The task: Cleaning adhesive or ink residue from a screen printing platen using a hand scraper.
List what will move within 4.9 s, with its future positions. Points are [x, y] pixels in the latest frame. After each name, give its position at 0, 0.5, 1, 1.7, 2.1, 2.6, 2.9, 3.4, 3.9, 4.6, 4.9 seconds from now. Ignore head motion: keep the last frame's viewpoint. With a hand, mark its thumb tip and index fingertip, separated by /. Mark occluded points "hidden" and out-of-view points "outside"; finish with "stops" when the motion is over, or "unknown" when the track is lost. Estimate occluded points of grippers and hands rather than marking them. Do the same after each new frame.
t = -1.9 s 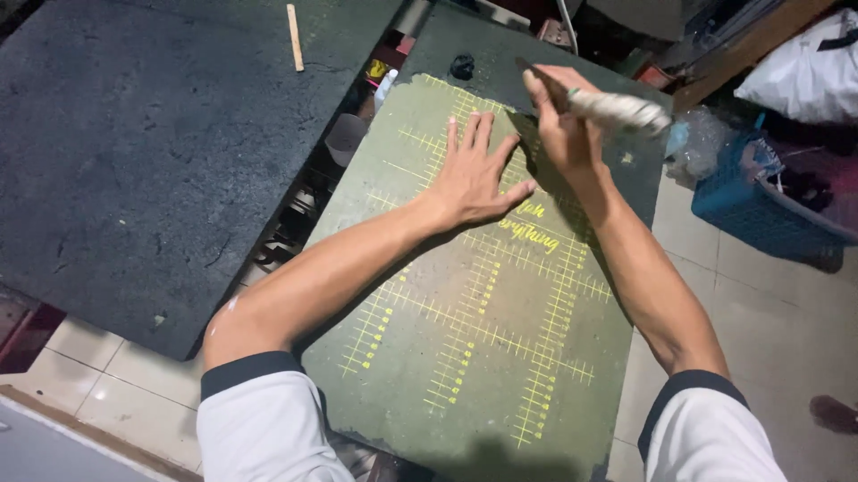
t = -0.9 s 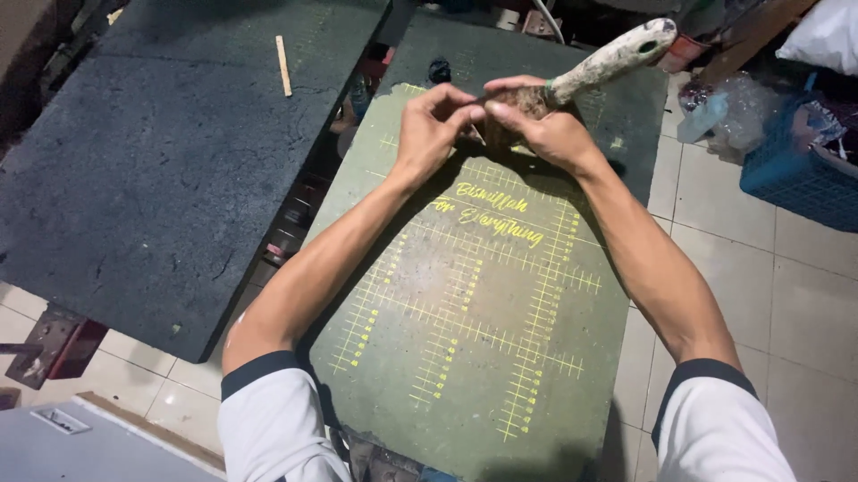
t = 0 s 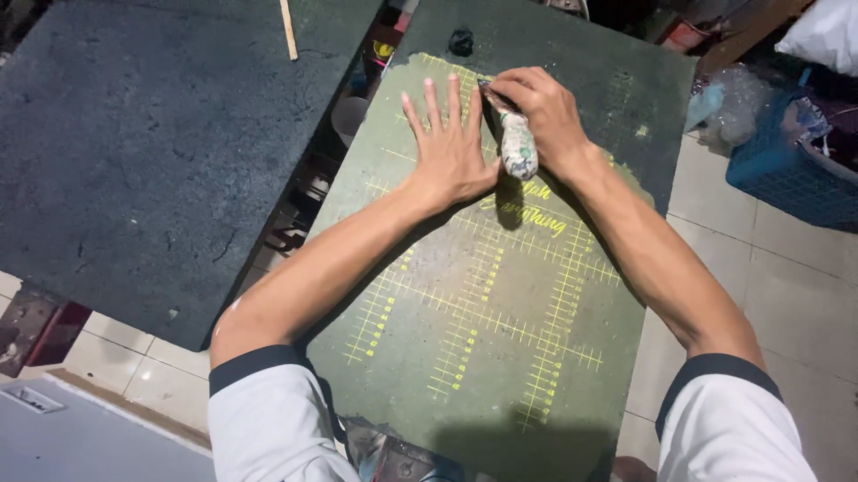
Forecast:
paint-stained hand scraper: [513, 130] [502, 133] [498, 126] [497, 118] [497, 119] [488, 117] [494, 125] [495, 123] [488, 117] [539, 110] [533, 115]
left hand: [512, 152]/[476, 85] [463, 152]/[476, 88] [522, 153]/[477, 88] stops
right hand: [497, 102]/[493, 85] [497, 98]/[495, 83] [493, 91]/[497, 80] [487, 92]/[493, 80] [487, 93]/[489, 81] [481, 86]/[485, 81] [483, 96]/[485, 84] [485, 98]/[487, 85] [478, 86]/[484, 77] [507, 67]/[503, 56] [495, 82]/[493, 73]

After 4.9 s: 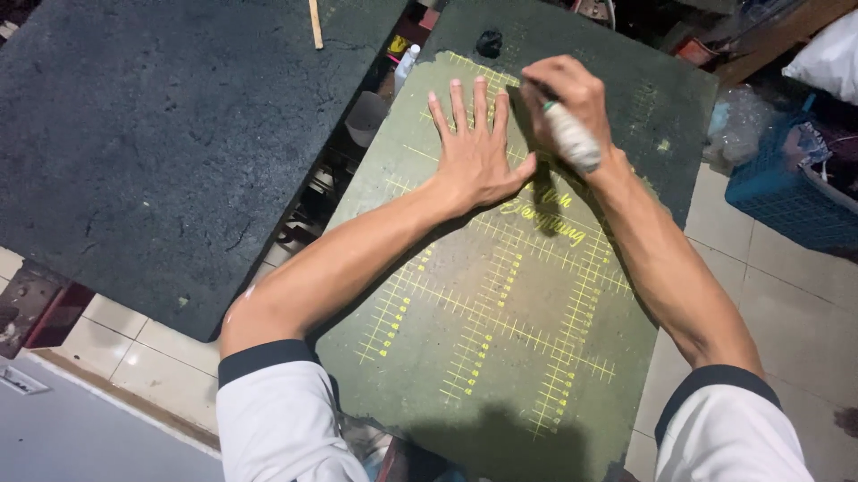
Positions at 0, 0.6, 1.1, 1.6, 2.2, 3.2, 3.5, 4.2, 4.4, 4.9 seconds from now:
paint-stained hand scraper: [559, 122] [509, 119] [510, 126] [504, 114] [512, 123] [622, 78] [687, 71] [672, 55] [670, 56] [674, 64]
left hand: [540, 155]/[502, 88] [538, 157]/[509, 87] [537, 160]/[505, 93] [538, 160]/[508, 94] [539, 160]/[504, 92] [527, 118]/[503, 87] [512, 121]/[499, 95] [487, 111]/[513, 88] [519, 140]/[527, 100] [510, 141]/[500, 127]
right hand: [523, 86]/[522, 76] [501, 90]/[507, 81] [501, 94]/[503, 82] [506, 86]/[503, 72] [500, 93]/[503, 79] [560, 41]/[558, 40] [613, 40]/[609, 47] [607, 41]/[602, 12] [602, 40]/[587, 76] [602, 35]/[605, 33]

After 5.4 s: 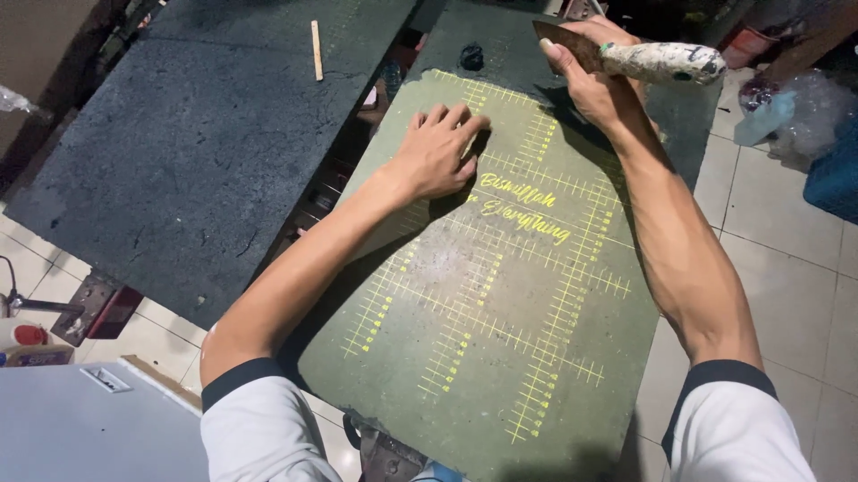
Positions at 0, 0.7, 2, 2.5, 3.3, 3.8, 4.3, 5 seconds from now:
paint-stained hand scraper: [621, 59] [606, 68] [533, 198] [539, 197] [537, 189] [543, 192] [537, 190] [536, 205]
right hand: [545, 42]/[554, 31] [532, 66]/[530, 56] [506, 163]/[508, 153] [505, 165]/[505, 153] [507, 156]/[508, 141] [506, 156]/[509, 134] [509, 153]/[508, 138] [499, 162]/[497, 140]

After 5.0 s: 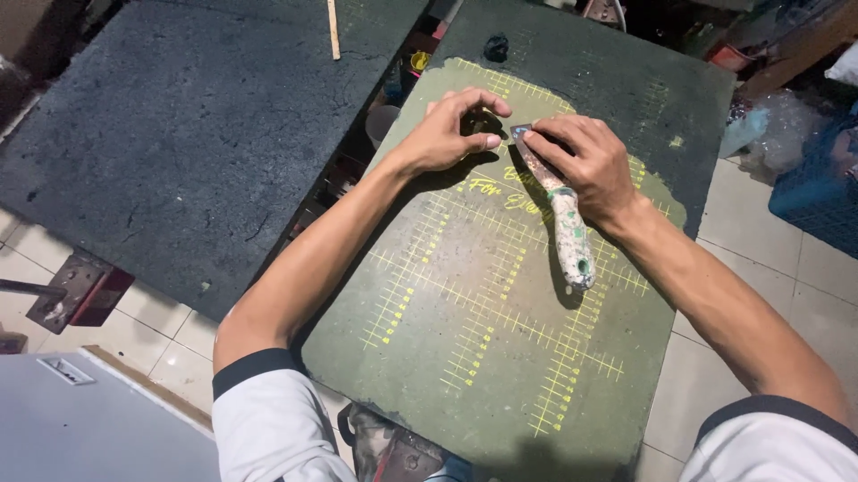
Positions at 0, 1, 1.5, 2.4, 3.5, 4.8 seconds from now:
paint-stained hand scraper: [562, 201] [569, 204] [568, 184] [483, 109] stops
left hand: [498, 141]/[506, 118] [404, 44]/[399, 71] [416, 59]/[404, 66] [448, 86]/[424, 64] [476, 127]/[424, 68] [491, 143]/[434, 84]
right hand: [525, 156]/[528, 133] [535, 151]/[535, 134] [535, 138]/[527, 120] [458, 84]/[452, 68] [464, 74]/[449, 62] [451, 81]/[449, 69]

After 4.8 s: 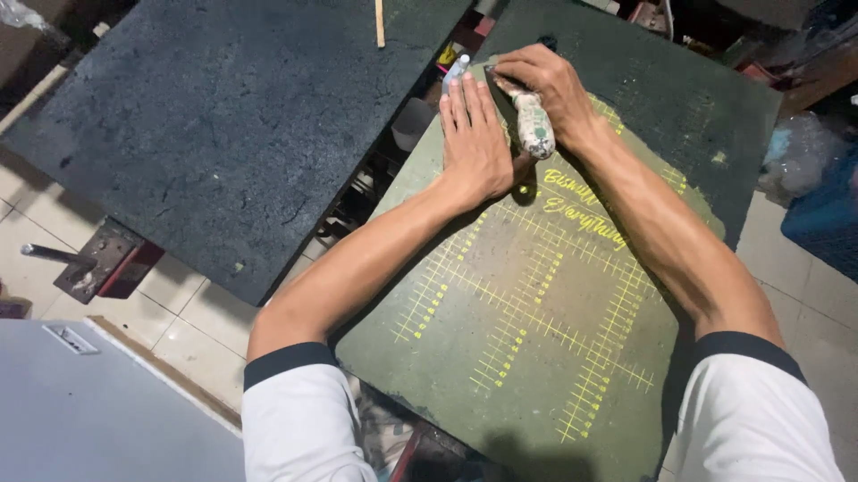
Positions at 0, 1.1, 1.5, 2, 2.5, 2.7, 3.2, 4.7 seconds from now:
left hand: [531, 147]/[479, 83] [548, 141]/[476, 80] [538, 154]/[479, 82] [522, 152]/[480, 82] [543, 153]/[479, 81] [535, 154]/[480, 81] [536, 159]/[481, 82] [548, 142]/[478, 82]

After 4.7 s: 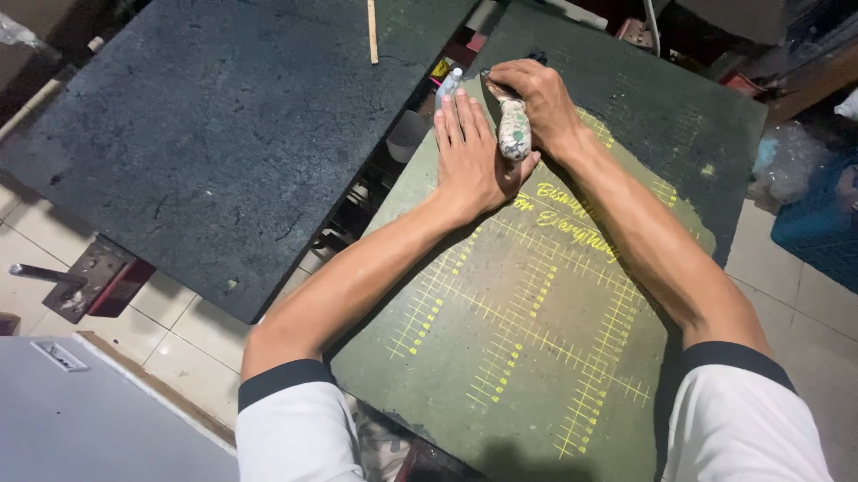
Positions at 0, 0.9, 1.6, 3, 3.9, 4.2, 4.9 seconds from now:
left hand: [541, 156]/[471, 96] [541, 160]/[471, 96] [534, 163]/[472, 98] [541, 156]/[470, 95] [540, 155]/[471, 95] [530, 169]/[473, 96] [539, 154]/[470, 94]

